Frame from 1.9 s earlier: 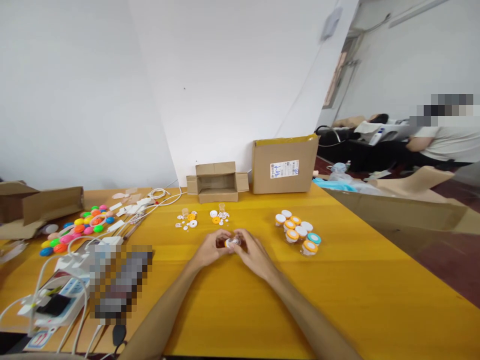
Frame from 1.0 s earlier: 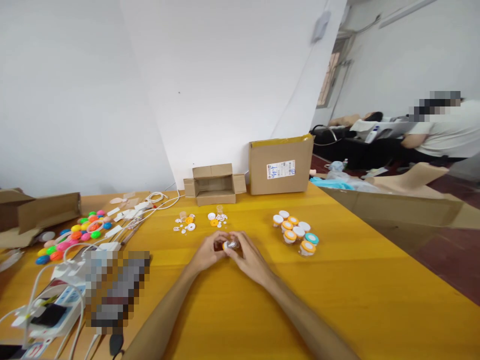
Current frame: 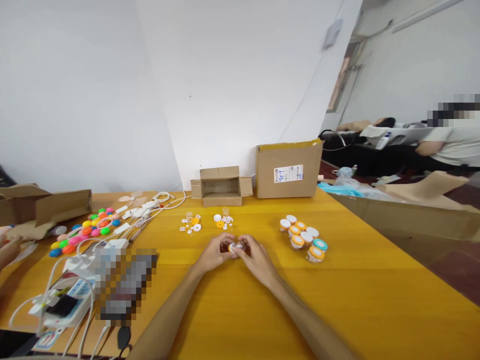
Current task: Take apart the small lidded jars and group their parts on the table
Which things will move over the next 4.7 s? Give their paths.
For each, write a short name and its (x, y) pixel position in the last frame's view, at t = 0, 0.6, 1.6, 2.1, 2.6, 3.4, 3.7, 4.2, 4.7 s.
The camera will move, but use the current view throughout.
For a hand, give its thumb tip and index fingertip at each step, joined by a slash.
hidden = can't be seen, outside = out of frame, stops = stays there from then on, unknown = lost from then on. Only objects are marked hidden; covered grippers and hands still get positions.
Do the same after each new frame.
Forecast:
clear plastic jar cup: (238, 246) (238, 248) (238, 248) (238, 248) (239, 247) (242, 243) (248, 242) (248, 219) (247, 213)
right hand: (235, 248)/(235, 242) (236, 250)/(233, 249) (236, 252)/(233, 250) (235, 252)/(234, 250) (235, 251)/(234, 247) (242, 241)/(242, 237) (249, 242)/(245, 237) (246, 224)/(243, 220) (245, 219)/(248, 206)

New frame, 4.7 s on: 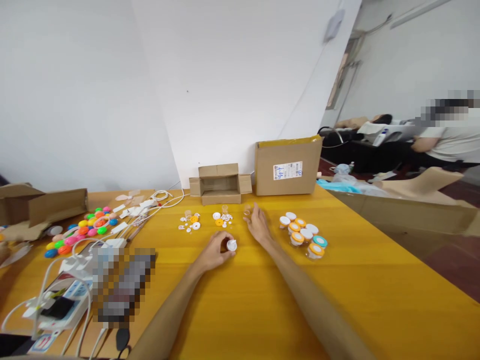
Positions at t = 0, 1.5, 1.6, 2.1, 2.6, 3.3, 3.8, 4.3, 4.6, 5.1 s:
white plastic disc insert: (233, 244) (238, 244) (239, 244) (239, 244) (247, 238) (240, 239) (235, 239) stops
left hand: (232, 253)/(233, 244) (239, 252)/(236, 243) (239, 252)/(236, 244) (237, 248)/(236, 242) (234, 253)/(232, 245) (240, 243)/(241, 247) stops
right hand: (244, 217)/(247, 204) (237, 247)/(231, 251) (237, 245)/(232, 252) (235, 243)/(230, 248) (244, 240)/(239, 240) (237, 247)/(234, 239) (237, 242)/(235, 243) (238, 236)/(240, 247) stops

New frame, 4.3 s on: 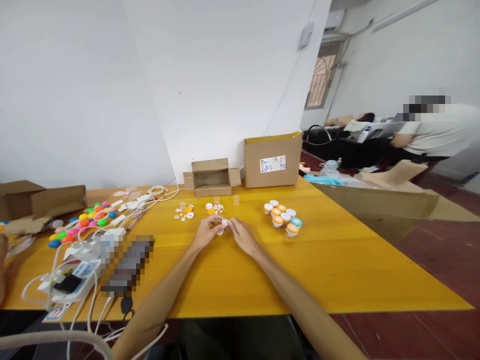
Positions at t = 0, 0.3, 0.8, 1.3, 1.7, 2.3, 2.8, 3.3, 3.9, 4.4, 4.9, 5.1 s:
small white plastic gear: hidden hidden hidden hidden (229, 223) (234, 217) (237, 212) stops
right hand: (226, 222)/(228, 231) (226, 222)/(228, 232) (227, 220)/(229, 232) (229, 218)/(227, 228) (226, 221)/(227, 231) (235, 224)/(234, 226) (234, 222)/(232, 220) (226, 224)/(223, 226) (227, 222)/(226, 229) (228, 220)/(232, 232) stops

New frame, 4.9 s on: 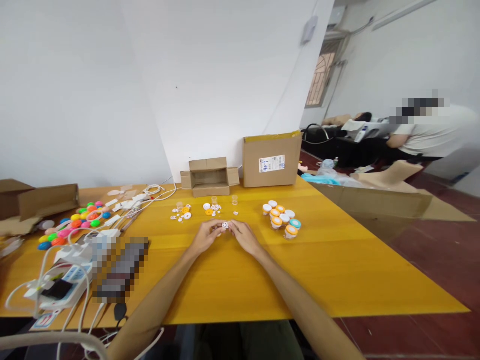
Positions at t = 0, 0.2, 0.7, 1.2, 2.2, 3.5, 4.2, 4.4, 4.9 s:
left hand: (227, 228)/(230, 227) (225, 227)/(228, 230) (225, 226)/(227, 228) (221, 226)/(225, 228) (216, 224)/(219, 230) (220, 226)/(220, 235) stops
right hand: (227, 221)/(231, 233) (227, 220)/(231, 233) (230, 216)/(227, 225) (231, 221)/(230, 226) (233, 215)/(230, 213) (226, 205)/(231, 197) (234, 207)/(239, 203) (235, 211)/(238, 206) (237, 212)/(234, 209)

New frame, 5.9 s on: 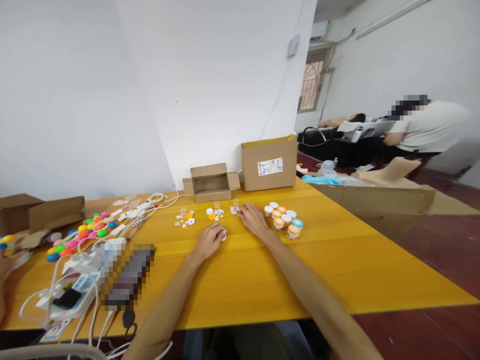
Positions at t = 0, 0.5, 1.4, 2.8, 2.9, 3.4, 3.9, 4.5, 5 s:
left hand: (225, 231)/(227, 237) (225, 230)/(227, 238) (225, 240)/(227, 232) (228, 248)/(227, 245) stops
right hand: (240, 214)/(237, 212) (236, 216)/(232, 213) (234, 226)/(230, 226) (209, 204)/(212, 202) (209, 204)/(211, 202) (207, 202)/(207, 203) (209, 199)/(204, 203) (219, 200)/(213, 198) (218, 200)/(213, 202)

